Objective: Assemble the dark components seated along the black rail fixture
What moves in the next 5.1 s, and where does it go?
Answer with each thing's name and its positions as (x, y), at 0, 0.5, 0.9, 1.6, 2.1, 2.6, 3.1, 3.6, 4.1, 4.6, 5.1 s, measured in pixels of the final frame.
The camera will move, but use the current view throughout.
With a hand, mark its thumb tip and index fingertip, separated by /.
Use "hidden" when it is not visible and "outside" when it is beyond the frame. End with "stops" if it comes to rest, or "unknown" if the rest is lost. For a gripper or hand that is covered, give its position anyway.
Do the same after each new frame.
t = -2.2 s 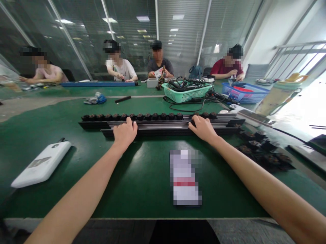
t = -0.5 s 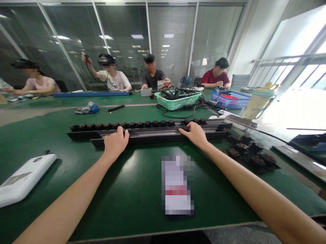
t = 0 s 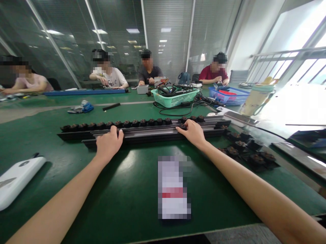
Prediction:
right hand: (177, 127)/(185, 128) (178, 127)/(184, 128) (179, 127)/(185, 128) (180, 127)/(184, 127) (181, 127)/(184, 126) (181, 126)/(184, 126) (183, 126)/(186, 127) stops

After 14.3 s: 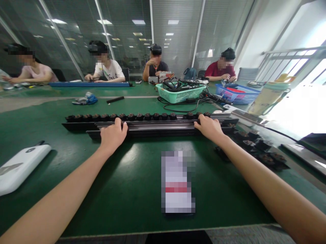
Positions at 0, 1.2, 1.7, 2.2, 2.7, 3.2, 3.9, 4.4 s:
small black socket module: (199, 121) (200, 122) (202, 122) (203, 122) (203, 122) (204, 122) (207, 122) (208, 122)
right hand: (196, 122)/(199, 122) (195, 122)/(200, 122) (197, 122)/(203, 123) (197, 122)/(205, 122) (197, 123)/(207, 127) (198, 123)/(208, 127) (201, 122)/(209, 127) (201, 122)/(211, 127)

